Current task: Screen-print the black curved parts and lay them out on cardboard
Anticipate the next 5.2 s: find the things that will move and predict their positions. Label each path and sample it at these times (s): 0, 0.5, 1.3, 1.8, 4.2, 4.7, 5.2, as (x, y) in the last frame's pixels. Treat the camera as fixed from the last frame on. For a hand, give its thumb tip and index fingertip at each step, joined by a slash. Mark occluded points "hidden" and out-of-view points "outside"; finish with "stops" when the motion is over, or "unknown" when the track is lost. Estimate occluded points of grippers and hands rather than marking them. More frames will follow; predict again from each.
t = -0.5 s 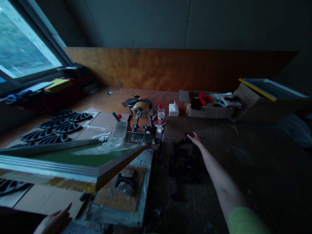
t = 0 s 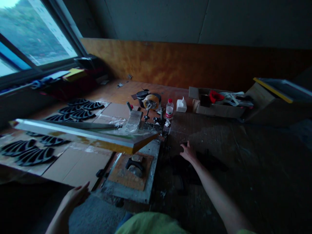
yellow-edged printing screen: (102, 135) (102, 135) (102, 135) (116, 170) (129, 123) (129, 123) (109, 170)
black curved part: (135, 164) (135, 164) (135, 164) hidden hidden (49, 175) (49, 175)
black curved part: hidden hidden hidden hidden (141, 169) (97, 179) hidden
right hand: (182, 153)/(181, 146) (170, 171)/(167, 161) (177, 175)/(186, 172) (146, 152)/(152, 143) (157, 163)/(159, 161) (135, 166)/(133, 162) unknown

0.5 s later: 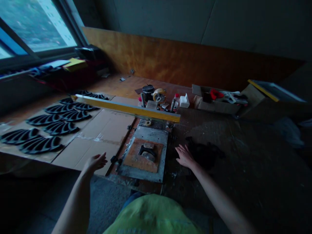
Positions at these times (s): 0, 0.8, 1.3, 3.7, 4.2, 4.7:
yellow-edged printing screen: (134, 112) (134, 112) (137, 152) (149, 111) (149, 111) (134, 150)
black curved part: (148, 151) (148, 151) hidden hidden (84, 151) (84, 151)
black curved part: hidden hidden hidden (162, 149) (129, 154) hidden
left hand: (109, 152)/(106, 159) (101, 114)/(114, 114) (112, 146)/(120, 143) unknown
right hand: (178, 157)/(175, 149) (186, 159)/(193, 157) (163, 137)/(168, 130) (168, 149)/(169, 147) (150, 151)/(147, 148) unknown

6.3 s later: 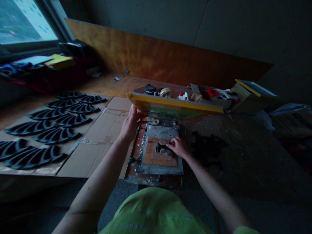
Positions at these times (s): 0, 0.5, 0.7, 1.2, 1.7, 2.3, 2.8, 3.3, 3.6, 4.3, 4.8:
yellow-edged printing screen: (172, 107) (171, 108) (171, 108) (171, 108) (163, 142) (160, 147) (161, 147) (170, 112) (172, 108) stops
small squeegee: hidden hidden hidden hidden (168, 134) (165, 154) (162, 137) hidden hidden hidden hidden
black curved part: (164, 148) (135, 143) (130, 145) (114, 154) stops
black curved part: hidden hidden hidden (163, 147) hidden hidden hidden (164, 147) (162, 141) (138, 146) (105, 153)
left hand: (133, 107)/(141, 108) (136, 145)/(138, 150) unknown
right hand: (170, 143)/(173, 142) (173, 152)/(170, 150) (203, 155)/(199, 153) (166, 148)/(163, 145) (183, 137)/(181, 133) (166, 152)/(164, 153) (161, 142)/(160, 135) (172, 141)/(176, 142) (164, 146)/(165, 147) (197, 150)/(196, 146) (167, 146)/(170, 148)

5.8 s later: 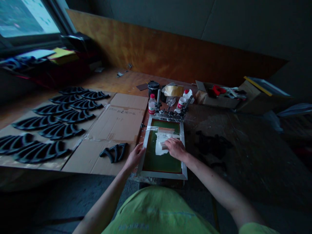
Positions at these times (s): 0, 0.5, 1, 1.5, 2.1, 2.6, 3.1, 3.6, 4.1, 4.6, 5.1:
yellow-edged printing screen: (163, 147) (164, 147) (169, 141) (179, 108) (179, 108) (179, 108) (167, 144) (164, 148) (164, 147) (167, 147) (180, 110)
small squeegee: (165, 146) (166, 156) (172, 132) (172, 132) (172, 132) (172, 132) (172, 132) (164, 140) (165, 154) (172, 135) hidden
black curved part: hidden hidden hidden (166, 143) (99, 159) (101, 160) stops
black curved part: hidden hidden hidden hidden (204, 154) (165, 147) hidden hidden hidden hidden (166, 146)
left hand: (145, 148)/(144, 144) (145, 148)/(144, 145) (132, 129)/(144, 130) (160, 140)/(162, 145) (106, 156)/(107, 162) (129, 122)/(133, 126) (137, 135)/(144, 134) (146, 150)/(143, 145) (145, 150)/(144, 146) (138, 137)/(144, 138) (155, 134)/(159, 139)
right hand: (168, 147)/(166, 147) (167, 153)/(164, 153) (187, 120)/(187, 117) (169, 146)/(170, 147) (203, 158)/(202, 153) (168, 148)/(164, 146) (190, 133)/(188, 130) (166, 142)/(165, 142) (169, 152)/(164, 152) (182, 120)/(183, 115) (170, 147)/(171, 147)

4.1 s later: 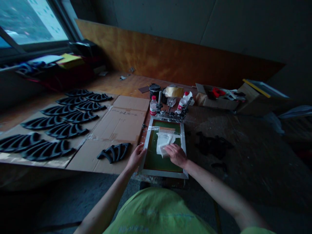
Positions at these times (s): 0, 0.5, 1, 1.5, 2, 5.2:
yellow-edged printing screen: (164, 146) (168, 144) (179, 109) (179, 109) (179, 109) (178, 111)
small squeegee: (166, 153) (172, 135) hidden hidden hidden hidden
black curved part: hidden hidden (166, 145) (103, 154) (98, 159) (125, 92)
black curved part: hidden hidden hidden hidden (192, 137) (165, 146)
left hand: (146, 148)/(145, 145) (140, 134)/(145, 136) (156, 132)/(159, 137) (113, 152)/(117, 155) (106, 157)/(104, 164) (142, 107)/(149, 112)
right hand: (169, 151)/(165, 151) (182, 120)/(183, 116) (171, 146)/(172, 147) (196, 142)/(191, 139) (192, 140)/(191, 138) (172, 144)/(170, 142)

